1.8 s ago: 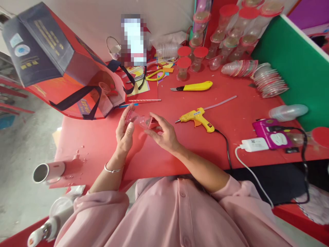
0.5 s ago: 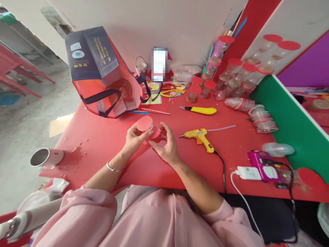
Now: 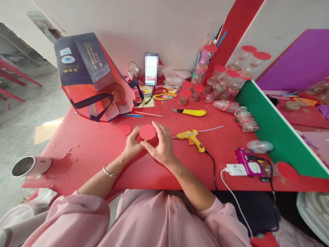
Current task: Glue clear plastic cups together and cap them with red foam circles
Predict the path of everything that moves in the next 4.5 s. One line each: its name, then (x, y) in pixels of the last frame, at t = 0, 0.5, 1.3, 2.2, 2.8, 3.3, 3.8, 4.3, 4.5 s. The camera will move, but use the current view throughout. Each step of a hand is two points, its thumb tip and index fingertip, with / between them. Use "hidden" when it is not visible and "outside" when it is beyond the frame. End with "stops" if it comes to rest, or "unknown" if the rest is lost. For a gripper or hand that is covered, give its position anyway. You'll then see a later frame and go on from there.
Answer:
clear cup hourglass with red foam caps: (148, 135) (151, 135) (212, 79) (203, 82) stops
clear cup hourglass with red foam caps: (185, 97) (185, 97) (185, 97) (185, 97) (186, 93) (186, 71) (152, 140) (155, 142) (155, 143)
pink pen: (149, 115) (149, 115) (149, 115) (149, 115) (149, 115) (149, 115) (143, 114) (157, 122) (173, 136)
left hand: (150, 140)/(147, 128) (153, 140)/(151, 128) (184, 104)/(177, 91) (186, 103)/(181, 89) (193, 90)/(189, 84) (190, 76)/(187, 65) (154, 146)/(154, 129) (156, 147)/(155, 135) (157, 148)/(156, 138)
right hand: (143, 142)/(154, 120) (145, 139)/(150, 120) (210, 70)/(221, 62) (203, 73)/(211, 68) (197, 94)/(197, 91) (198, 108)/(196, 104) (152, 116)/(154, 114) (162, 119)/(157, 116) (177, 138)/(177, 134)

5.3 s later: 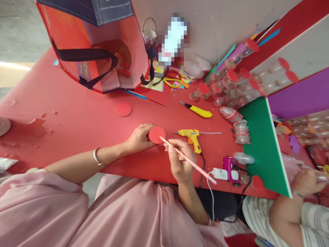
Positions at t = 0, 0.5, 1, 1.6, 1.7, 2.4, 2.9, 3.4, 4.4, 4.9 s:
pink pen: (187, 159) (187, 159) (182, 155) (180, 154) (180, 154) (181, 156) (183, 155) (182, 156) (185, 160) (196, 160)
right hand: (170, 148)/(169, 143) (165, 144)/(166, 145) (161, 140)/(162, 141) (161, 137)/(162, 139) (161, 137)/(162, 139) (160, 140)/(162, 142) (163, 139)/(164, 142) (163, 140)/(164, 144) (163, 143)/(165, 148) (171, 141)/(172, 143)

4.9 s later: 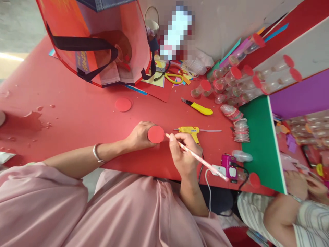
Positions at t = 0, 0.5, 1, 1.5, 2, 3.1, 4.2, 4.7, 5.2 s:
clear cup hourglass with red foam caps: (155, 135) (148, 122) (152, 118) (227, 88) (232, 85) (220, 67) stops
pink pen: (196, 156) (155, 100) stops
clear plastic dome cup: hidden hidden hidden hidden hidden hidden hidden (224, 100) (167, 120)
left hand: (157, 141)/(158, 133) (156, 128)/(150, 121) (154, 124)/(153, 119) (196, 105)/(194, 88) (204, 91)/(204, 81) (206, 82)/(205, 79) (185, 95)/(190, 81) (186, 106)/(186, 94) (170, 126)/(168, 110)
right hand: (172, 137)/(173, 139) (158, 112)/(161, 115) (153, 124)/(151, 108) (232, 86)/(241, 72) (239, 84)/(248, 75) (223, 60)/(229, 54) (224, 98)/(230, 95) (217, 101)/(221, 102) (167, 126)/(173, 110)

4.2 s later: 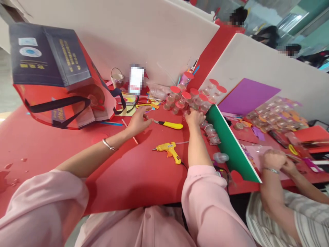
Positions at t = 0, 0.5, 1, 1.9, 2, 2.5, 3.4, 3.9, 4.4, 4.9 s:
clear plastic dome cup: hidden (185, 115) (140, 143) hidden hidden hidden (165, 127) (131, 154) (133, 151) (135, 155)
clear plastic dome cup: hidden hidden hidden (195, 120) (196, 120) (195, 120) (173, 127) (145, 158) (142, 160) (140, 161)
left hand: (152, 119)/(153, 109) (152, 129)/(150, 119) (142, 149)/(140, 135) (191, 123)/(191, 118) (193, 123)/(192, 119) (193, 120)/(191, 119) (172, 130)/(172, 125) (134, 160)/(135, 147) (134, 158)/(133, 145) (137, 167)/(135, 150)
right hand: (187, 113)/(191, 110) (179, 117)/(184, 117) (141, 149)/(143, 134) (200, 121)/(200, 116) (200, 121)/(198, 116) (198, 123)/(197, 116) (175, 126)/(176, 120) (146, 164)/(145, 155) (139, 167)/(144, 152) (142, 160)/(142, 151)

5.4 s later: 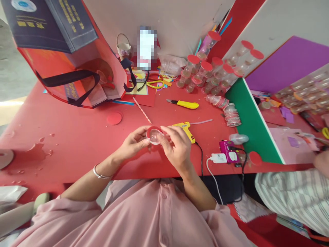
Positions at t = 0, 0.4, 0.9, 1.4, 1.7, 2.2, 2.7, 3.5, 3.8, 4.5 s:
clear plastic dome cup: (155, 135) (158, 138) (155, 140) (151, 145) (153, 146) (158, 151) (157, 157) (160, 152) (157, 153) (158, 154)
left hand: (150, 140)/(154, 131) (151, 143)/(155, 135) (153, 141)/(146, 141) (150, 142)/(142, 149) (152, 144)/(147, 151) (153, 152)/(154, 156) (150, 152)/(149, 157) (149, 153)/(152, 158) (152, 149)/(148, 156) (151, 147)/(144, 156)
right hand: (157, 138)/(161, 128) (151, 145)/(158, 130) (154, 146)/(155, 133) (146, 154)/(147, 137) (147, 157)/(149, 138) (156, 158)/(153, 143) (155, 162)/(152, 152) (156, 162)/(156, 147) (155, 160)/(153, 152) (149, 162)/(156, 150)

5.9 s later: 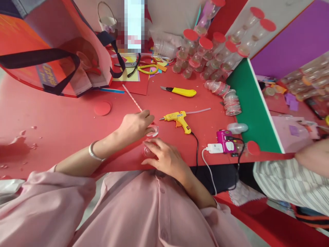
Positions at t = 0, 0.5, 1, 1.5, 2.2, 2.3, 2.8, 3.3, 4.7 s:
clear plastic dome cup: (152, 130) (148, 136) (148, 143) (141, 144) (144, 139) (142, 137) (137, 119) (134, 119) (138, 120)
yellow utility knife: (180, 91) (180, 91) (180, 91) (180, 91) (180, 91) (180, 91) (177, 90) (179, 112) (162, 132)
left hand: (152, 126)/(148, 124) (142, 130)/(138, 137) (134, 143)/(129, 148) (142, 144)/(131, 149) (126, 151)/(131, 146) (135, 139)/(141, 125) (143, 126)/(142, 111) (141, 124)/(136, 115) (142, 127)/(140, 108)
right hand: (145, 159)/(145, 144) (142, 142)/(146, 123) (139, 153)/(144, 136) (135, 153)/(138, 137) (135, 149)/(142, 129) (135, 148)/(140, 128) (183, 92)/(181, 86) (175, 117)/(183, 107) (165, 137)/(162, 125)

